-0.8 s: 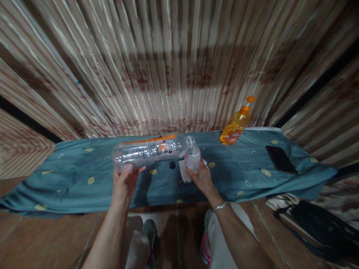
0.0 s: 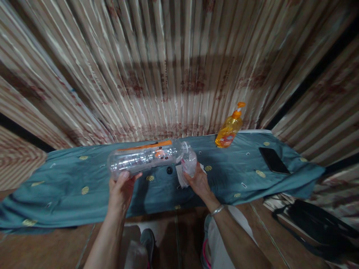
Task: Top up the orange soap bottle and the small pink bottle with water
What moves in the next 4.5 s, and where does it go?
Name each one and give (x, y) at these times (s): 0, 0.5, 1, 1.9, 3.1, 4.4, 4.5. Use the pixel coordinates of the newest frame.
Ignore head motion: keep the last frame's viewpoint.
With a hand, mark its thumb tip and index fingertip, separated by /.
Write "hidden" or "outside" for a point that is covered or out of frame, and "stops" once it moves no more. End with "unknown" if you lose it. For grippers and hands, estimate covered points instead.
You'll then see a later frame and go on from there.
left hand: (131, 169)/(125, 161) (130, 169)/(126, 164) (130, 169)/(126, 168) stops

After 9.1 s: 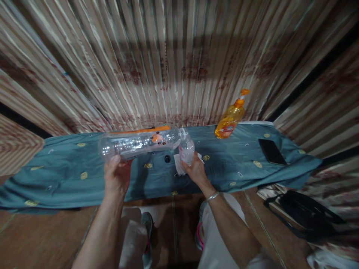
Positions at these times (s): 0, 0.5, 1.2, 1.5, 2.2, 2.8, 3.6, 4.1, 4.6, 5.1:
left hand: (121, 153)/(120, 149) (121, 154)/(119, 152) (121, 154)/(119, 155) (121, 153)/(118, 154) (120, 153)/(120, 153) (121, 153)/(120, 152) (119, 153)/(119, 151) (119, 143)/(119, 142) (121, 143)/(125, 140) (121, 143)/(125, 141)

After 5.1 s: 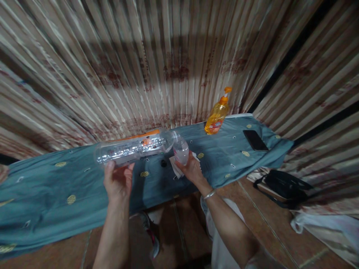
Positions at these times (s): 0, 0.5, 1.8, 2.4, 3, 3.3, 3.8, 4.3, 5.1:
left hand: (114, 158)/(117, 155) (115, 156)/(116, 157) (115, 157)/(118, 155) (123, 159)/(116, 163) (120, 159)/(117, 161) (120, 158)/(116, 161) (119, 158)/(114, 159) (119, 157)/(115, 161) (118, 157)/(116, 164)

